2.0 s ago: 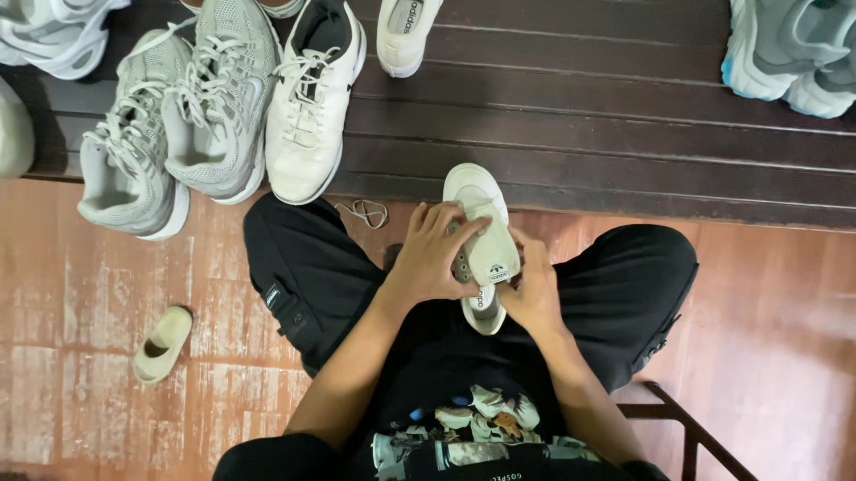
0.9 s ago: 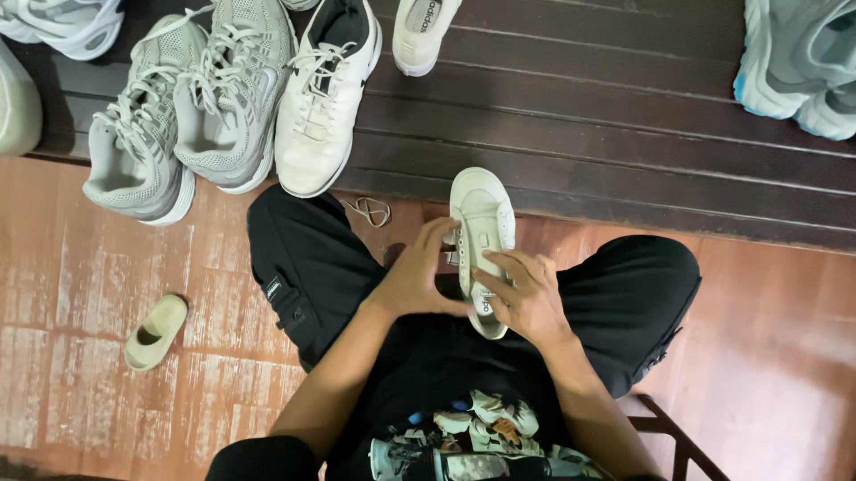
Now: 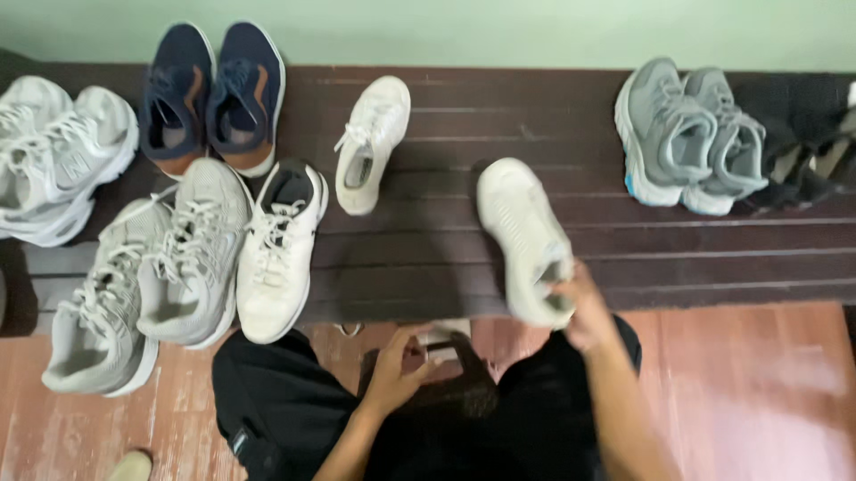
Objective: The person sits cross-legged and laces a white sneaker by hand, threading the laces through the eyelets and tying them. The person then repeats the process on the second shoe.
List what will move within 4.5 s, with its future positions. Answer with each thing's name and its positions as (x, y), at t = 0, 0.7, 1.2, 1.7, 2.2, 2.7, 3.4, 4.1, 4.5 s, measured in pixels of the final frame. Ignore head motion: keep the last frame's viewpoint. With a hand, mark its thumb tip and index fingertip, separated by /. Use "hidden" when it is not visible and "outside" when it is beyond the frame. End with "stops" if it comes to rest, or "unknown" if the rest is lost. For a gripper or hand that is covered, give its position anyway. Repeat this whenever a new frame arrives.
white canvas sneaker without laces: (526, 240) (585, 232) stops
white canvas sneaker with laces: (372, 143) (372, 143) (423, 288) (440, 370) stops
white shoelace: (361, 132) (361, 132) (416, 281) (440, 373) (444, 371) (445, 371) (447, 372) (449, 374) (448, 391)
left hand: (440, 358)/(433, 328) (444, 367)/(444, 348) (398, 351)/(384, 331) (441, 414)/(429, 396) (447, 397)/(435, 396) (451, 395)/(444, 392) (446, 394)/(444, 398) (450, 403)/(440, 383) (452, 429)/(440, 399)
right hand: (547, 290)/(552, 259) (416, 199)/(428, 162) (429, 362)/(428, 326) (449, 446)/(447, 423) (456, 389)/(455, 384) (451, 396)/(450, 401) (455, 393)/(452, 387) (472, 382)/(470, 378) (485, 412)/(484, 400)

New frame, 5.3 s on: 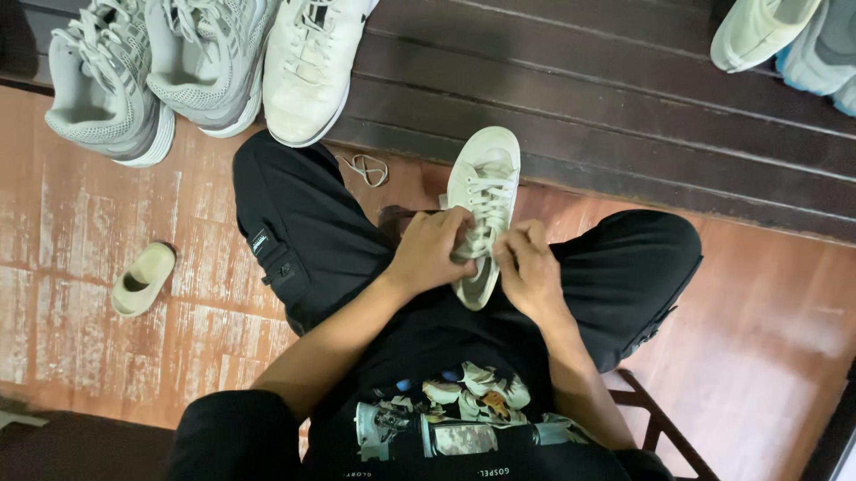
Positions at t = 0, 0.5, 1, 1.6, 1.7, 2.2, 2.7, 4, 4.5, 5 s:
white shoelace: (486, 214) (493, 212) (497, 217) (496, 220) (495, 219) (484, 214) (492, 209) (525, 220) (505, 209) (495, 219)
left hand: (480, 265)/(470, 223) (492, 282)/(466, 280) (485, 248)/(479, 241) (482, 250)/(468, 241) (482, 254)/(474, 245) (445, 221)/(426, 233) (477, 258)/(469, 231) (470, 257)/(480, 239) (476, 236)/(464, 240) (412, 235)/(409, 224)
right hand: (499, 244)/(503, 252) (570, 241)/(572, 217) (491, 253)/(510, 246) (492, 254)/(512, 250) (491, 253)/(512, 250) (500, 258)/(515, 250) (495, 255)/(512, 235) (648, 216)/(642, 190) (504, 260)/(517, 237) (507, 249)/(527, 262)

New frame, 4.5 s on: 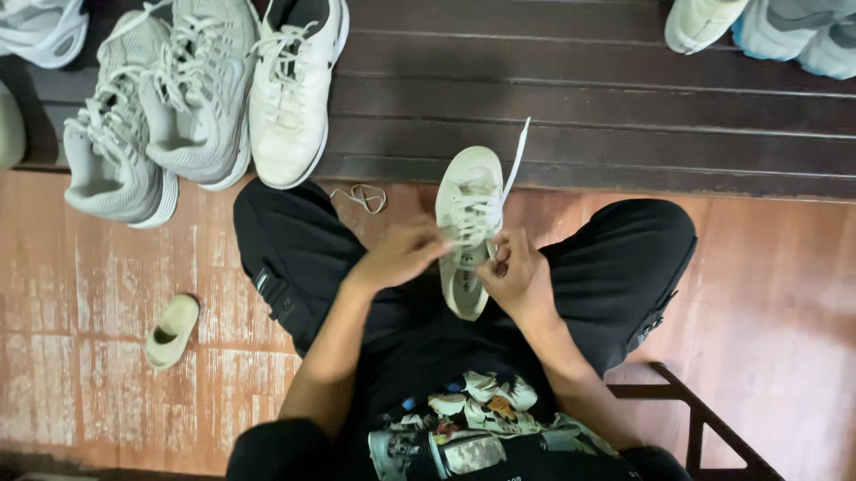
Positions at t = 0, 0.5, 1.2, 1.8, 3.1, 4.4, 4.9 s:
white shoelace: (479, 218) (469, 228) (475, 234) (500, 234) (430, 236) (534, 207) (482, 204)
left hand: (454, 248)/(447, 252) (393, 254)/(389, 245) (474, 279)/(454, 268) (464, 264)/(458, 233) (290, 217)/(287, 233) (461, 256)/(465, 218) (471, 235)/(459, 235)
right hand: (493, 267)/(501, 243) (491, 256)/(512, 266) (479, 253)/(479, 239) (561, 211)/(559, 214) (488, 253)/(485, 224) (663, 182)/(668, 186) (472, 258)/(491, 202)

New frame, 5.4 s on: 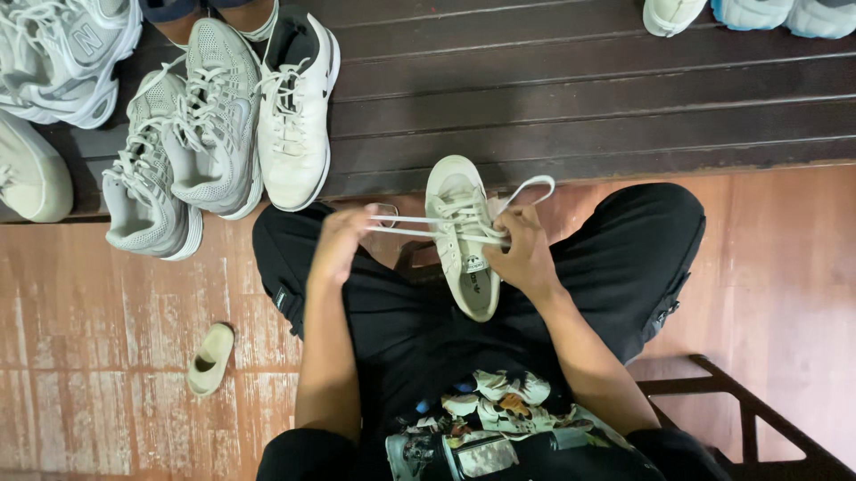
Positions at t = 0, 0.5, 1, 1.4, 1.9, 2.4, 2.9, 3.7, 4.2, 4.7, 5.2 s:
white shoelace: (452, 226) (421, 245) (476, 263) (487, 268) (483, 216) (521, 200) (525, 207) (466, 216) (463, 224) (455, 217) (452, 213)
left hand: (369, 204)/(368, 225) (375, 282)/(360, 307) (479, 282)/(454, 278) (466, 242)/(452, 218) (466, 240)/(461, 224) (467, 233)/(469, 219) (472, 217)/(470, 218) (433, 208)/(433, 225) (427, 242)/(439, 256) (406, 205)/(401, 205) (436, 227)/(424, 202)
right hand: (491, 251)/(502, 238) (482, 270)/(488, 262) (483, 222)/(485, 215) (471, 237)/(472, 221) (559, 186)/(587, 202) (619, 114)/(647, 145) (639, 180)/(630, 181) (501, 239)/(503, 220) (511, 235)/(515, 222) (501, 236)/(513, 233) (496, 238)/(507, 236)

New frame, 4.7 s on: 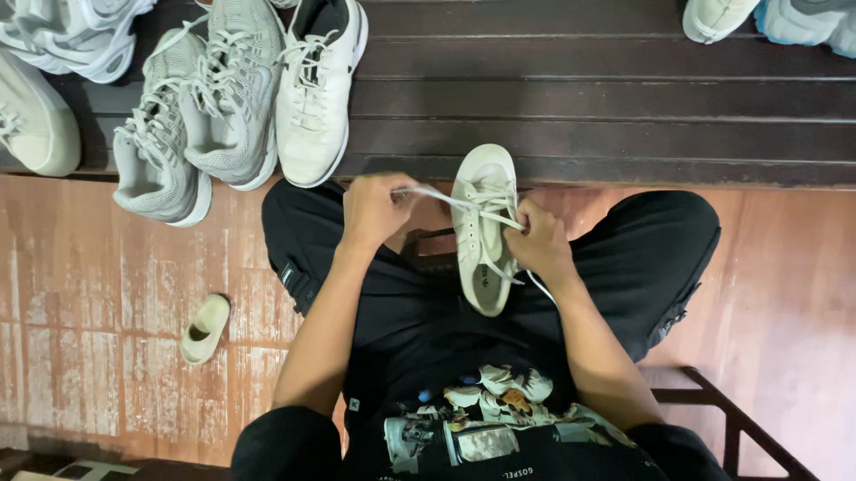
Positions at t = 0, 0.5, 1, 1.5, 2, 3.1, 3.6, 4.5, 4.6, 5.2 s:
white shoelace: (471, 207) (470, 203) (472, 205) (454, 210) (480, 235) (479, 219) (482, 214) (509, 200) (515, 200) (585, 139)
left hand: (423, 191)/(418, 190) (452, 216)/(443, 189) (436, 207)/(442, 199) (435, 211)/(413, 191) (484, 244)/(466, 209) (471, 242)/(465, 201) (469, 243)/(467, 210) (450, 241)/(469, 206) (451, 241)/(471, 206) (475, 235)/(460, 210)
right hand: (514, 231)/(526, 229) (509, 232)/(520, 231) (510, 232)/(523, 232) (478, 257)/(493, 256) (497, 264)/(501, 242) (500, 221)/(501, 209) (503, 218)/(503, 205) (562, 172)/(587, 185) (568, 194)/(593, 159) (734, 38)/(716, 75)

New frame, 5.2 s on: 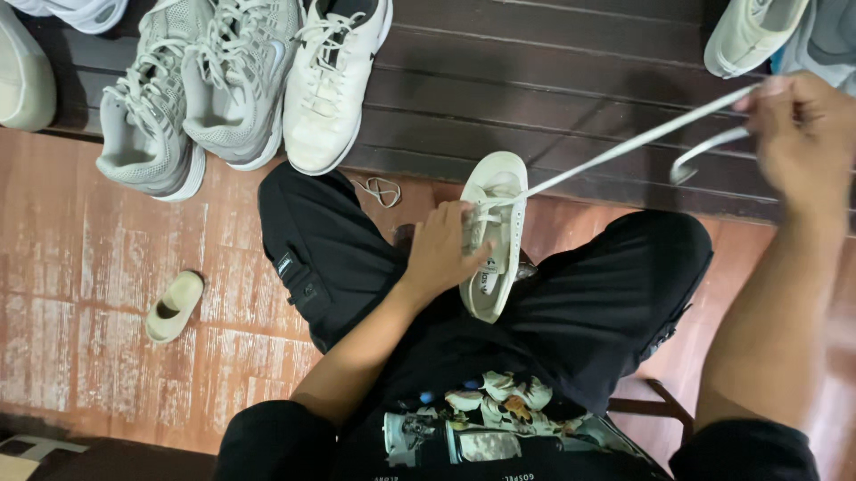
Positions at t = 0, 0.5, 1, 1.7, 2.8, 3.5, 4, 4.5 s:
white canvas sneaker with laces: (494, 235) (494, 232) (493, 240) (489, 239) (481, 237) (475, 242) (466, 238) (467, 251)
white shoelace: (602, 158) (554, 192) (534, 204) (525, 208) (512, 209) (492, 239) (485, 282) (439, 275)
left hand: (483, 242)/(470, 215) (527, 293)/(528, 294) (485, 211)/(480, 214) (469, 227)/(461, 205) (458, 309)/(462, 285) (510, 402)/(492, 410) (411, 441)/(385, 444) (396, 190)/(386, 159)
right hand: (762, 78)/(740, 112) (515, 225)/(519, 215) (508, 242)/(522, 223) (513, 236)/(522, 225) (512, 235)/(539, 196) (504, 228)/(515, 225) (460, 354)/(473, 343) (494, 216)/(493, 209)

